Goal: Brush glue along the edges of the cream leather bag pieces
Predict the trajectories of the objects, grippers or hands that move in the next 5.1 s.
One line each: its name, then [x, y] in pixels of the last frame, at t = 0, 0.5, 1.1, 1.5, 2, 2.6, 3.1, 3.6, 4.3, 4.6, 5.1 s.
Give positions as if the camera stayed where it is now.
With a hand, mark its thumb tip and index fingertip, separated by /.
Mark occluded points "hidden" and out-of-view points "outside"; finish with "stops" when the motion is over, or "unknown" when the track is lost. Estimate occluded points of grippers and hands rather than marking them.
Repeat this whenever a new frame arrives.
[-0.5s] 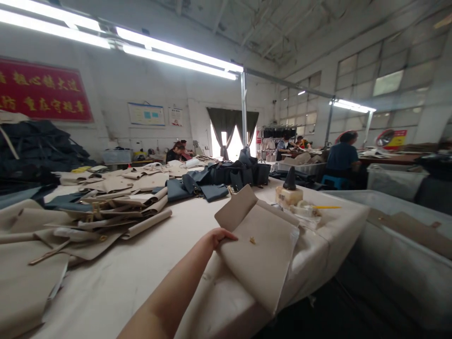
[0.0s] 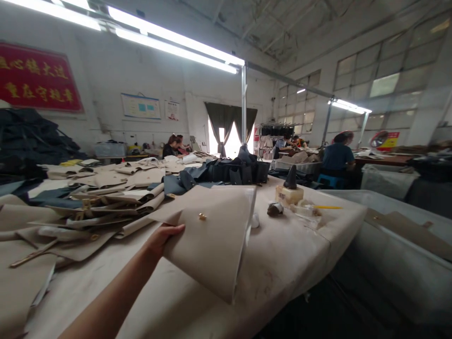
cream leather bag piece with gold clasp: [210, 235] [179, 273] [182, 279] [183, 279] [183, 284] [185, 283] [178, 280] [174, 252] [156, 237] [158, 240] [162, 244]
stained white and dark rag: [255, 221] [255, 221] [247, 207] [227, 223] [230, 224] [245, 216] [289, 233] [272, 230] [249, 227] [229, 245] [222, 207]
left hand: [186, 230]/[192, 227] [155, 265]/[157, 273] [156, 270]/[159, 267] [156, 272]/[159, 267] [158, 272]/[159, 270] [159, 270]/[157, 270] outside/[191, 321] [169, 241]/[169, 246] [136, 226]/[143, 223] [131, 227]/[138, 226] [135, 239]/[142, 239]

